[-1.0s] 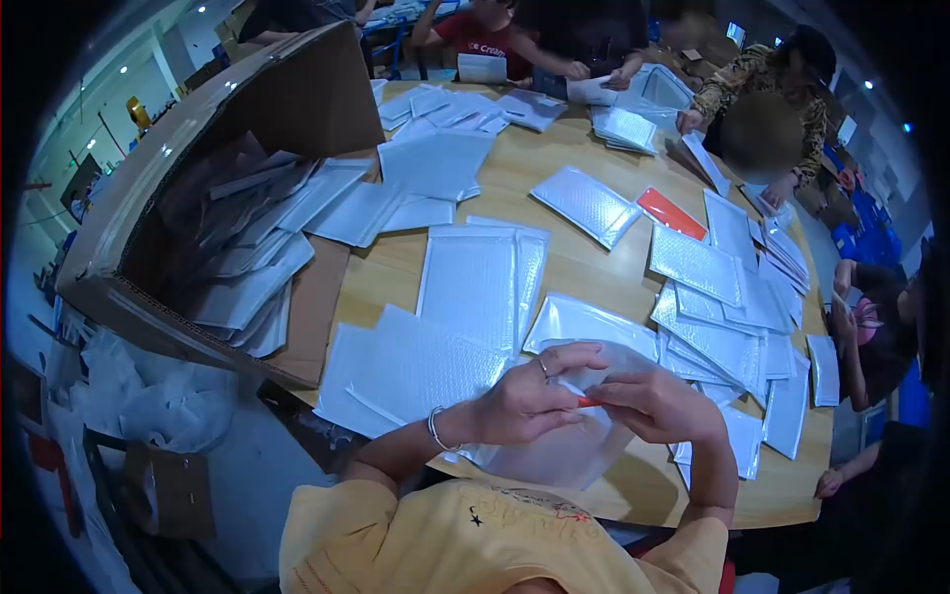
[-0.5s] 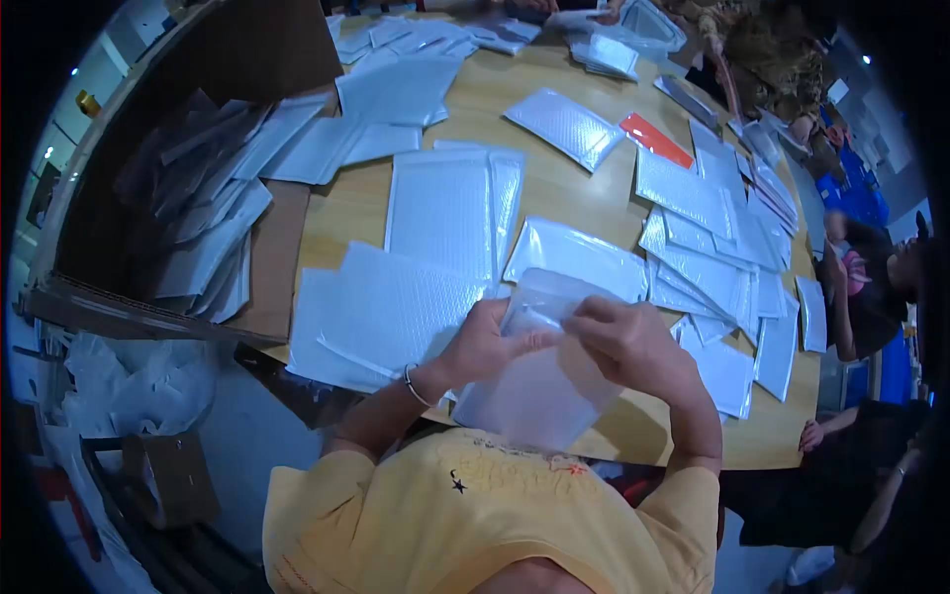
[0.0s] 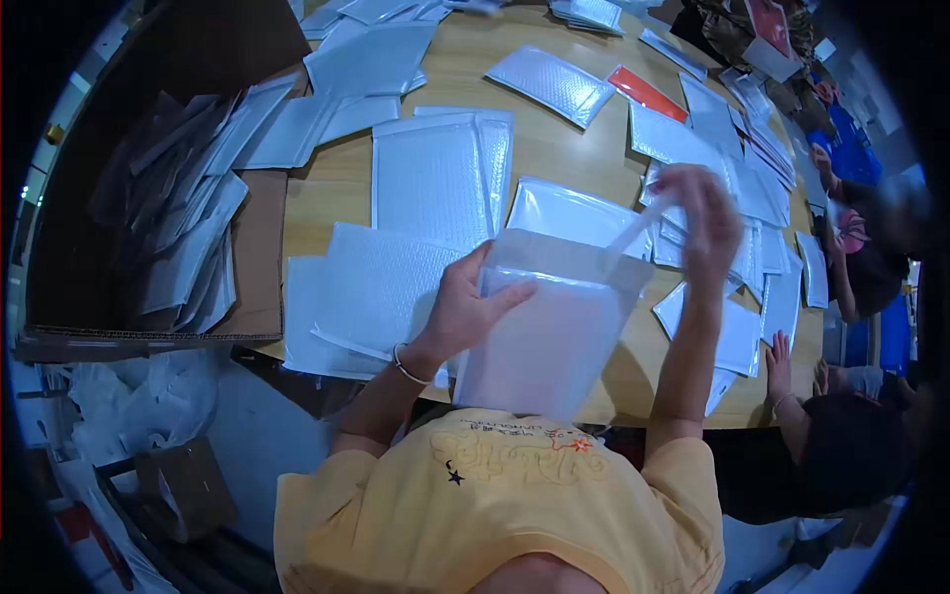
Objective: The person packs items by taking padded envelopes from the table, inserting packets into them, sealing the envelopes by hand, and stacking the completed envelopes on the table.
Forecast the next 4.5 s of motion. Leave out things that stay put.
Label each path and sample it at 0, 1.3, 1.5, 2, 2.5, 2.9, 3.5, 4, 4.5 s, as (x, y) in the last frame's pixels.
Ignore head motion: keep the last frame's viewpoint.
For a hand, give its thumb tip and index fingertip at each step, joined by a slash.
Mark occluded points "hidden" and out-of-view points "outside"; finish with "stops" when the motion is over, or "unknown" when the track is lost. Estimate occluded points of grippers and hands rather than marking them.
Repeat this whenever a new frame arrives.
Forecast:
white padded envelope: (546, 327) (549, 166) (561, 52) (578, 60) (578, 60) (572, 49) (545, 46) stops
white padded envelope: (386, 293) (407, 291) (406, 272) (422, 272) (440, 297) (442, 284) (437, 292) (444, 299) (447, 300)
flat white plastic packet: (579, 218) (579, 218) (579, 218) (579, 218) (579, 218) (579, 218) (579, 218) (590, 259) (640, 244)
stack of white plastic packets: hidden hidden hidden hidden hidden hidden hidden (584, 282) (619, 253)
white padded envelope: (312, 324) (376, 353) (380, 354) (377, 351) (349, 318) (347, 304) stops
thin adhesive backing strip: (635, 230) (598, 213) (594, 211) hidden hidden hidden hidden hidden hidden
left hand: (529, 289)/(523, 266) (389, 254)/(386, 229) (360, 290)/(341, 269) (376, 295)/(364, 259) (388, 275)/(395, 238) (390, 262)/(392, 231) (397, 271)/(398, 245) (396, 274)/(397, 248) (410, 322)/(383, 278)
right hand: (679, 204)/(674, 188) (634, 135)/(629, 130) (627, 99)/(620, 106) (673, 314)/(670, 327) (609, 174)/(630, 131) (558, 92)/(567, 75) (531, 108)/(535, 89) (585, 238)/(595, 224) (668, 216)/(669, 225)

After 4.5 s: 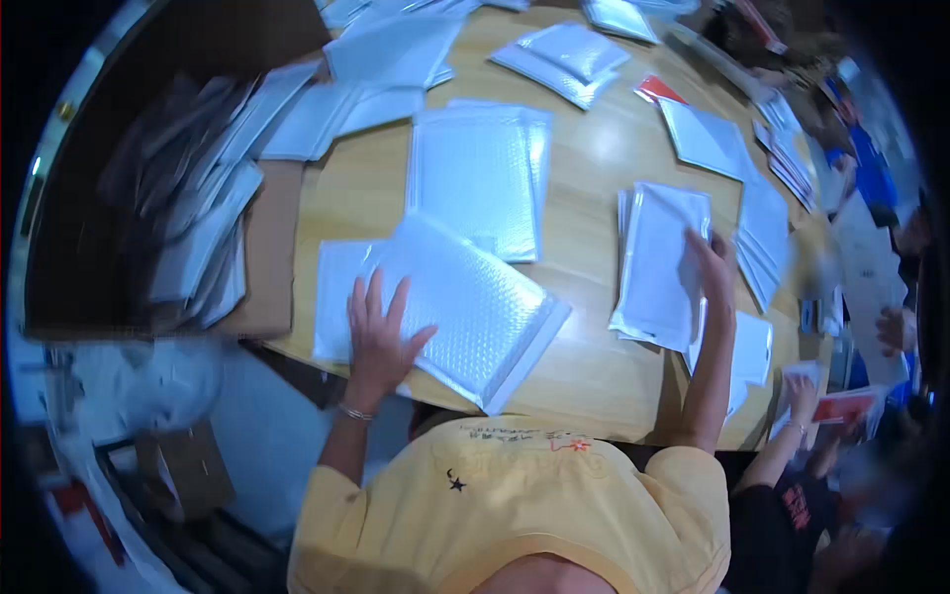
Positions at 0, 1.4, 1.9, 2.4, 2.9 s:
white padded envelope: (465, 309) (452, 292) (518, 299) (595, 349) (607, 366)
flat white plastic packet: (663, 264) (688, 261) (745, 200) (733, 277) (704, 231)
stack of white plastic packets: (641, 270) (703, 296) (703, 296) (703, 296) hidden
left hand: (424, 326)/(400, 281) (447, 253)/(462, 231) (468, 278)/(451, 264) (558, 343)/(543, 331) (556, 357)/(551, 343)
right hand: (692, 234)/(692, 243) (739, 240)/(745, 212) (808, 256)/(823, 242) (805, 251)/(817, 222) (840, 251)/(852, 227)

